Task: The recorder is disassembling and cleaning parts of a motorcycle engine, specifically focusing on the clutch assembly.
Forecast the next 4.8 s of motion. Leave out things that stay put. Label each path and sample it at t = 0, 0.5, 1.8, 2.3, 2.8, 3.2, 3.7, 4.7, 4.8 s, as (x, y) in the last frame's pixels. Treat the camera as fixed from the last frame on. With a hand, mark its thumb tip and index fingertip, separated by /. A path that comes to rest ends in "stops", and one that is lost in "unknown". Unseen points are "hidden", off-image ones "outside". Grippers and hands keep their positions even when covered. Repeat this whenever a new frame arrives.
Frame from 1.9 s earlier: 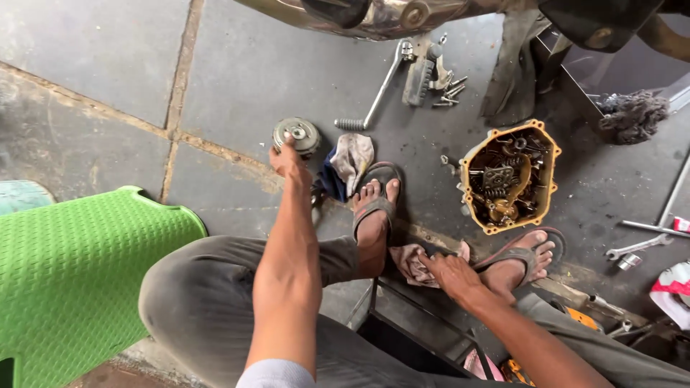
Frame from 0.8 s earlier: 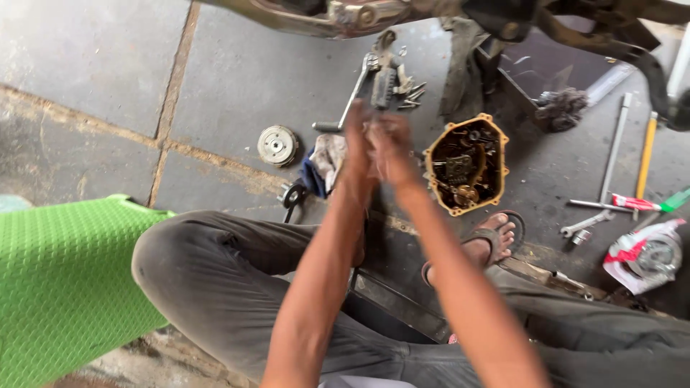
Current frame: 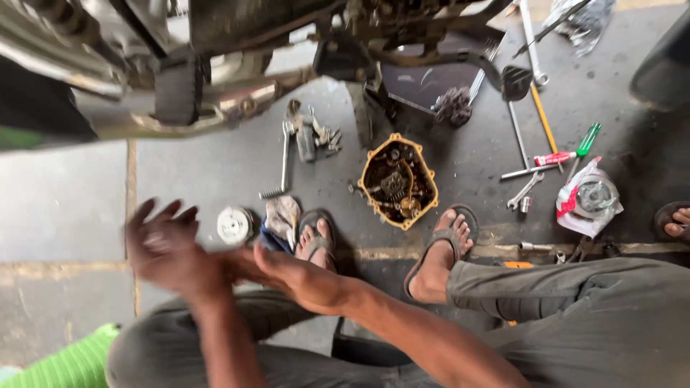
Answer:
small pink rag: (172, 239) (254, 236) (408, 287) (420, 302) (430, 315) (397, 324) (355, 307) outside outside
clear and red plastic bag: (589, 199) (589, 199) (589, 199) (609, 218) (592, 178) (453, 276) (385, 252) (133, 331) (108, 339)
new clutch assembly with green bolts: (594, 197) (594, 197) (594, 197) (610, 217) (596, 176) (447, 275) (381, 253) (146, 346) (121, 355)
square metal clutch lifter plate: (394, 185) (394, 185) (394, 185) (394, 185) (394, 185) (394, 185) (396, 186) (403, 186) (376, 189)
left hand: (165, 220)/(160, 203) (234, 207)/(237, 183) (413, 236)/(412, 242) (460, 283)/(438, 277) (455, 281)/(435, 284) (411, 260)/(426, 256) (359, 251)/(364, 246) unknown
right hand: (271, 242)/(237, 260) (285, 291)/(259, 289) (550, 224)/(545, 226) (593, 221)/(587, 224) (616, 188)/(615, 189) (529, 292)/(524, 285) (447, 220)/(443, 218) (399, 180)/(393, 174) (375, 188)/(370, 179)

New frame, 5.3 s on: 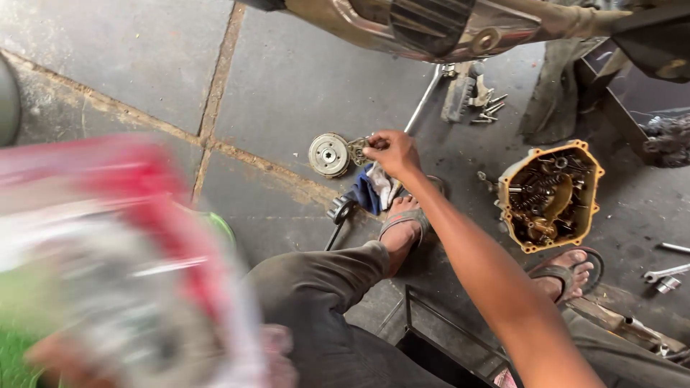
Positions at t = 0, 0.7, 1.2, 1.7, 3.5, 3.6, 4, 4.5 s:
worn metal clutch assembly: (329, 155) (329, 155) (329, 155) (332, 161) hidden hidden (510, 272) (488, 260)
small pink rag: (276, 356) (266, 261) hidden hidden hidden hidden hidden hidden
clear and red plastic bag: (129, 259) (265, 229) (280, 226) stops
new clutch assembly with green bolts: (135, 313) (268, 230) (276, 232) stops
square metal clutch lifter plate: (360, 150) (427, 180) (427, 186) (427, 189) (554, 225) (558, 222) hidden hidden
left hand: (123, 281)/(181, 253) (419, 218)/(422, 203) (423, 219)/(432, 203) (348, 193)/(338, 142) unknown
right hand: (367, 152)/(373, 143) (436, 178)/(436, 176) (437, 188)/(437, 184) (437, 191)/(437, 187) (561, 218)/(566, 203) (560, 220)/(562, 203) (544, 194)/(529, 174) (548, 196)/(540, 193)

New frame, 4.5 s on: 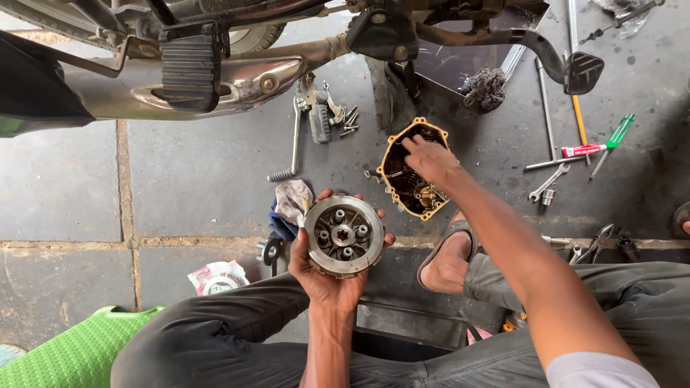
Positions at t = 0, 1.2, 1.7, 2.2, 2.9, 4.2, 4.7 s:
worn metal clutch assembly: (343, 235) (338, 233) (338, 233) (335, 232) (221, 173) (232, 175) (232, 175)
left hand: (298, 232)/(329, 193) (296, 235)/(321, 190) (300, 231)/(322, 190) (306, 220)/(324, 207) (208, 174)/(206, 162) (227, 166)/(191, 162) (283, 186)/(296, 159)
right hand: (419, 162)/(414, 162) (405, 174)/(401, 155) (417, 182)/(397, 163) (404, 181)/(401, 170) (373, 180)/(363, 162) unknown

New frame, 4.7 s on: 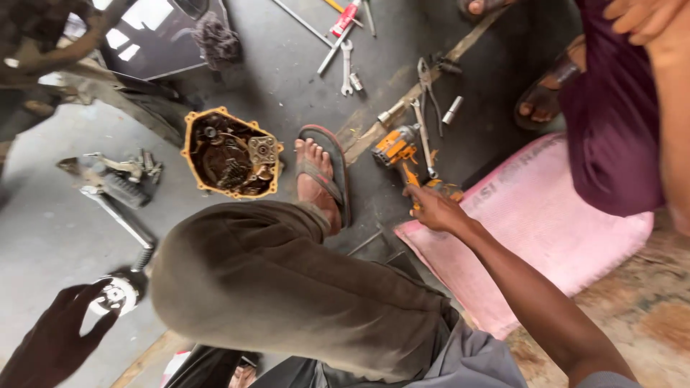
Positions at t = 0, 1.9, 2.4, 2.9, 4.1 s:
left hand: (111, 316)/(101, 283) (204, 370)/(167, 375) outside outside outside

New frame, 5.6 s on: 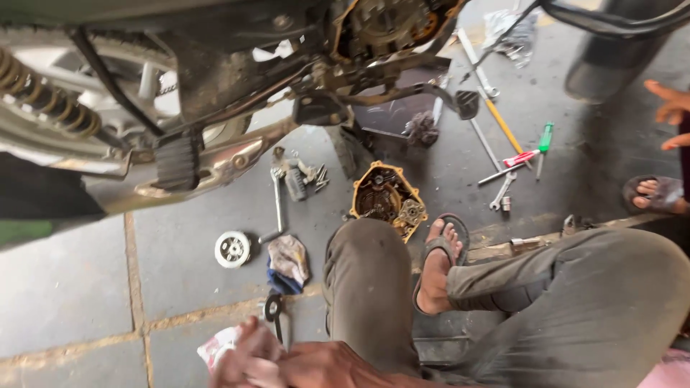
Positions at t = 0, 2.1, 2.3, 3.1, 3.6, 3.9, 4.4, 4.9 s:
small pink rag: (257, 361) outside stops
clear and red plastic bag: (219, 347) outside outside outside outside outside outside hidden
new clutch assembly with green bolts: hidden (221, 385) outside outside outside outside outside (289, 326)
left hand: (396, 378)/(389, 365) (213, 364)/(216, 358) (214, 375)/(213, 367) outside outside outside outside (258, 263)/(321, 247)

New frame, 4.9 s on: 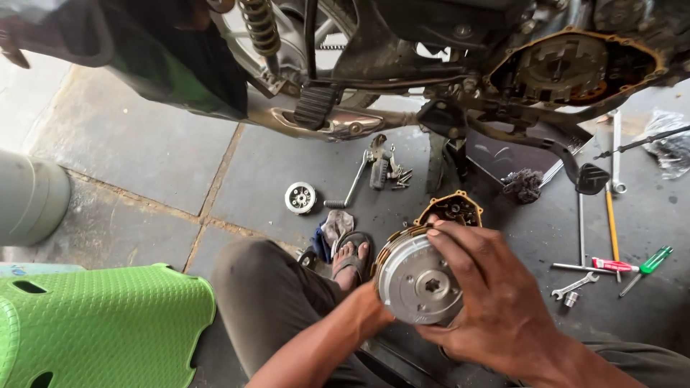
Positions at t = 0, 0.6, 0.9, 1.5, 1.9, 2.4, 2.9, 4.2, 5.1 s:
new clutch assembly with green bolts: (423, 277) (407, 248) (407, 257) (410, 253) (410, 242) (415, 247) (382, 224) (407, 251) (401, 250)
left hand: (389, 218)/(448, 235) (393, 252)/(418, 236) (389, 251)/(411, 229) (372, 229)/(413, 219) (418, 267)/(397, 204) (391, 233)/(407, 228) (377, 223)/(372, 209) (405, 244)/(402, 230) (403, 244)/(403, 230)
right hand: (416, 321)/(433, 232) (428, 264)/(417, 220) (446, 289)/(419, 258) (415, 303)/(424, 211) (435, 258)/(428, 223) (447, 225)/(429, 222) (511, 213)/(505, 205) (500, 227)/(480, 223) (440, 320)/(421, 297)

